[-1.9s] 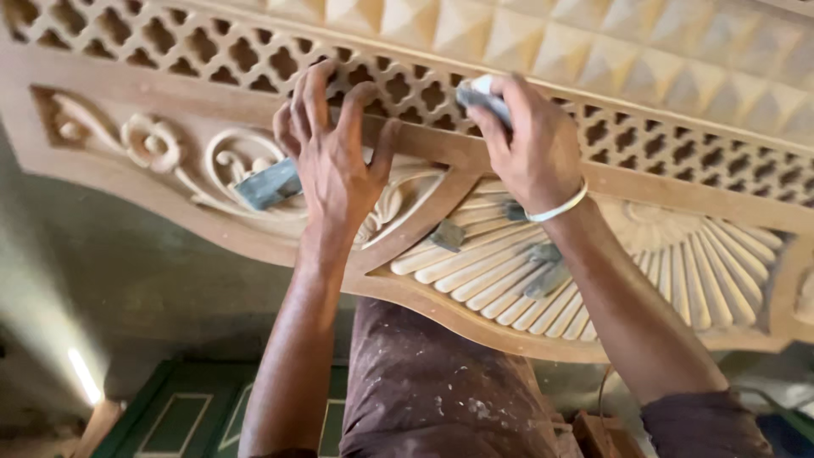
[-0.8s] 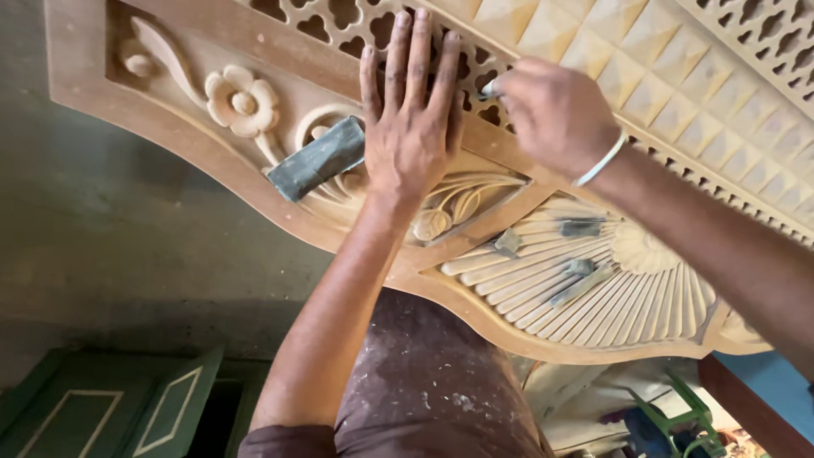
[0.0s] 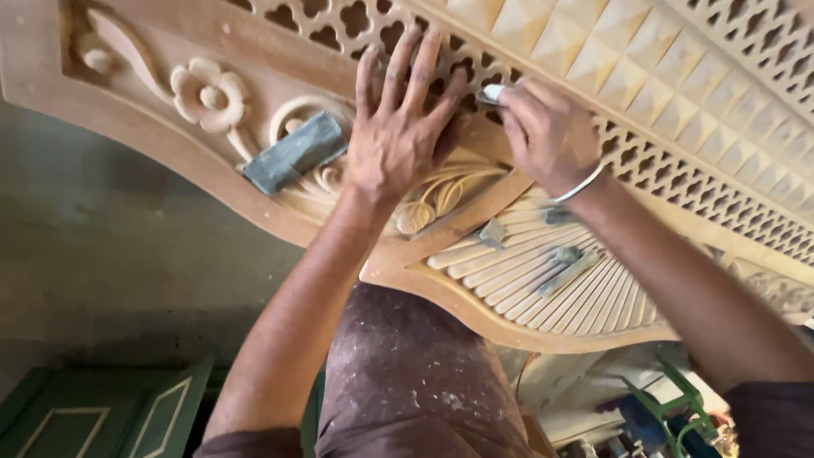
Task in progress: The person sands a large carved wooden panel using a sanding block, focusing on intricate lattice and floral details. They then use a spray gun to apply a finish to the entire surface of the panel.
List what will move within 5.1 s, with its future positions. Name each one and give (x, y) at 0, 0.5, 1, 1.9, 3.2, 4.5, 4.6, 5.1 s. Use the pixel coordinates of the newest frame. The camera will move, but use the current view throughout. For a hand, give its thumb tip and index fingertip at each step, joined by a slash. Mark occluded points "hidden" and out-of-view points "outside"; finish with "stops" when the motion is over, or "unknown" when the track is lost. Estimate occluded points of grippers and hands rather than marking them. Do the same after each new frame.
folded dark grey sandpaper piece: (488, 98) (493, 81) (526, 95) (540, 113) hidden (611, 138) (661, 118) (620, 143)
left hand: (463, 116)/(464, 65) (468, 118)/(466, 67) (496, 143)/(500, 76) (496, 132)/(495, 95) (544, 151)/(551, 106) (564, 154)/(574, 115) (568, 151)/(576, 109) (583, 154)/(589, 116)
right hand: (509, 98)/(509, 89) (522, 71)/(512, 72) (543, 114)/(530, 107) (540, 119)/(535, 117) (590, 134)/(585, 132) (605, 140)/(600, 141) (651, 124)/(646, 122) (616, 155)/(603, 151)

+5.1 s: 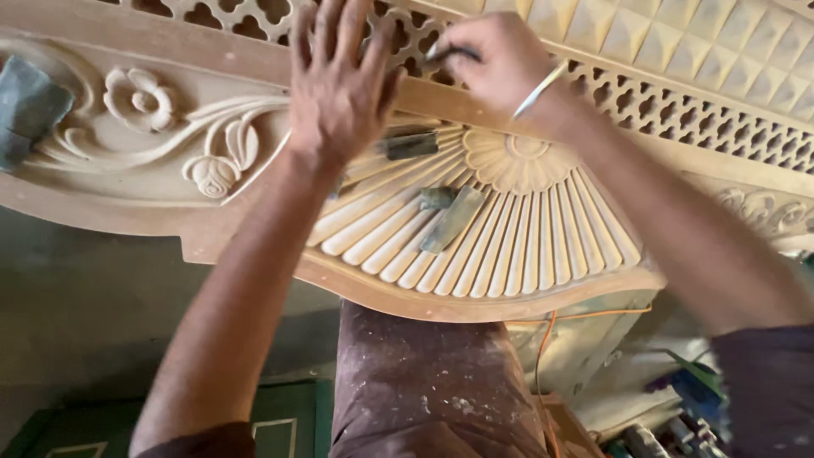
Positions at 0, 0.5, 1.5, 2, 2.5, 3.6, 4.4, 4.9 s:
folded dark grey sandpaper piece: (452, 52) (607, 140) (672, 179) (637, 103) (659, 165) outside outside outside
blue-grey rectangular sandpaper piece: (410, 144) (433, 126) (480, 89) (458, 94) stops
left hand: (400, 71)/(386, 22) (462, 77)/(443, 51) (562, 108)/(551, 86) (545, 113)/(539, 92) (537, 93)/(514, 94) outside outside outside
right hand: (451, 68)/(437, 67) (608, 143)/(613, 133) (669, 189)/(682, 177) (651, 109)/(647, 101) (662, 160)/(650, 159) outside outside outside

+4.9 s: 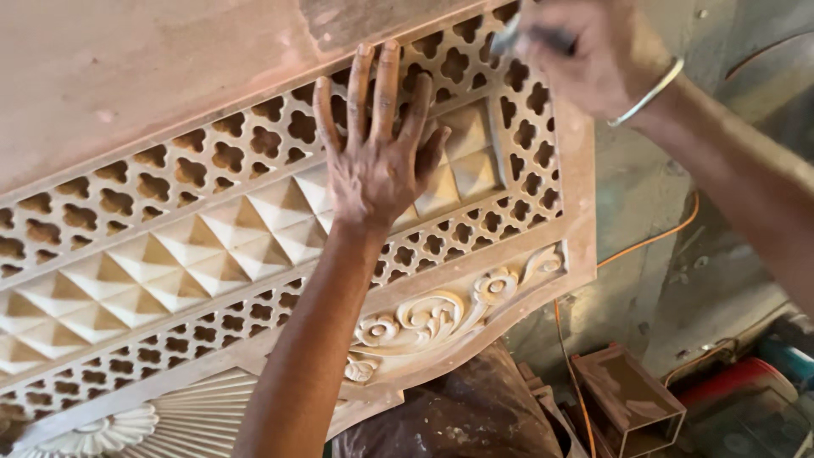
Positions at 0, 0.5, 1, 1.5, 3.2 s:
folded dark grey sandpaper piece: (534, 38) (547, 43) (559, 48) (571, 54) hidden
left hand: (446, 130)/(429, 78) (442, 124)/(425, 75) (458, 120)/(437, 55) (487, 68)/(465, 15) (433, 102)/(401, 44)
right hand: (520, 41)/(525, 40) outside/(524, 6) unknown

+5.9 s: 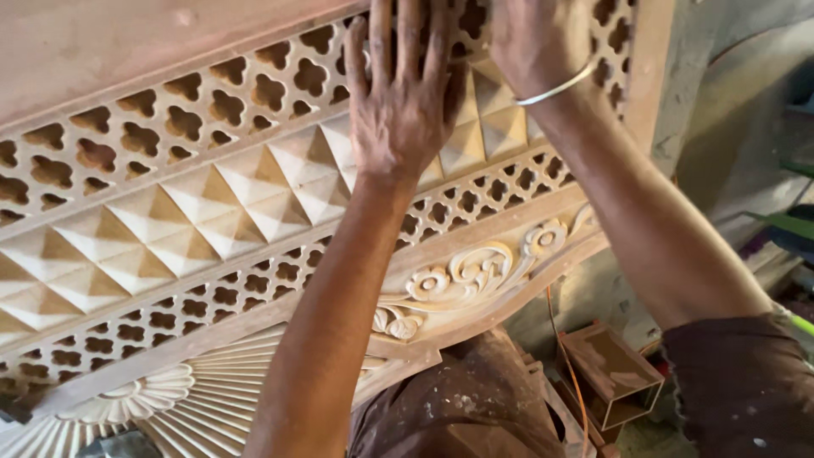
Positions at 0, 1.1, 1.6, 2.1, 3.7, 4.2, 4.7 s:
folded dark grey sandpaper piece: hidden hidden (481, 2) hidden (504, 281) (679, 331) (755, 369)
left hand: (461, 68)/outside (454, 65)/(429, 7) (457, 72)/(443, 45) (439, 82)/(385, 10) unknown
right hand: outside (505, 6)/outside (494, 6)/outside (468, 26)/(453, 14) (501, 287)/(498, 276) (678, 341)/(676, 324) (791, 431)/(787, 419)

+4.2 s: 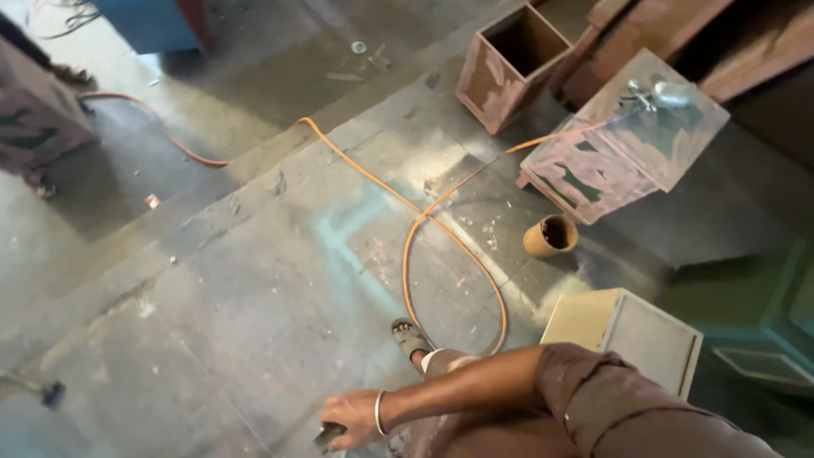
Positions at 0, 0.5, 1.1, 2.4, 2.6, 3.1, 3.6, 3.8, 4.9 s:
folded dark grey sandpaper piece: (329, 435) (340, 295) (356, 250) (507, 294) (431, 298) (412, 285) (344, 239) (314, 231) (568, 261)
left hand: (306, 414)/(302, 410) (322, 300)/(320, 299) (344, 234)/(357, 233) (503, 297)/(504, 278) (448, 292)/(441, 272) (397, 288)/(403, 288) (328, 238)/(338, 229) (316, 213)/(336, 207) (568, 256)/(575, 253)
right hand: (333, 447)/(328, 426) (362, 286)/(359, 275) (373, 259)/(381, 250) (542, 291)/(545, 265) (533, 279)/(536, 256) (431, 278)/(435, 277) (354, 237)/(357, 237) (324, 240)/(325, 242) (593, 271)/(580, 270)

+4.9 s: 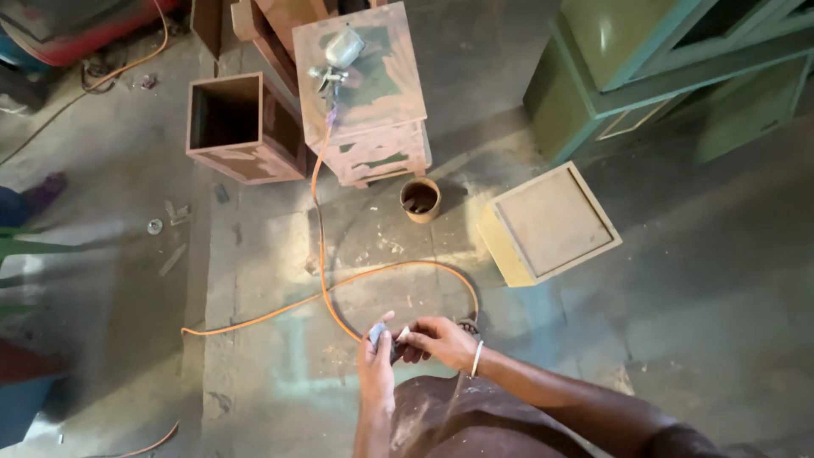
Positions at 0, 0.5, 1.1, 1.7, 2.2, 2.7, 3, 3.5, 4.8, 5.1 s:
folded dark grey sandpaper piece: (385, 342) (413, 290) (330, 361) outside outside outside outside outside outside outside
left hand: (385, 332)/(389, 317) (403, 268)/(415, 247) (309, 356)/(321, 330) outside outside outside outside outside outside outside
right hand: (405, 334)/(399, 340) (417, 298)/(408, 260) (334, 365)/(325, 344) outside outside outside outside outside outside outside

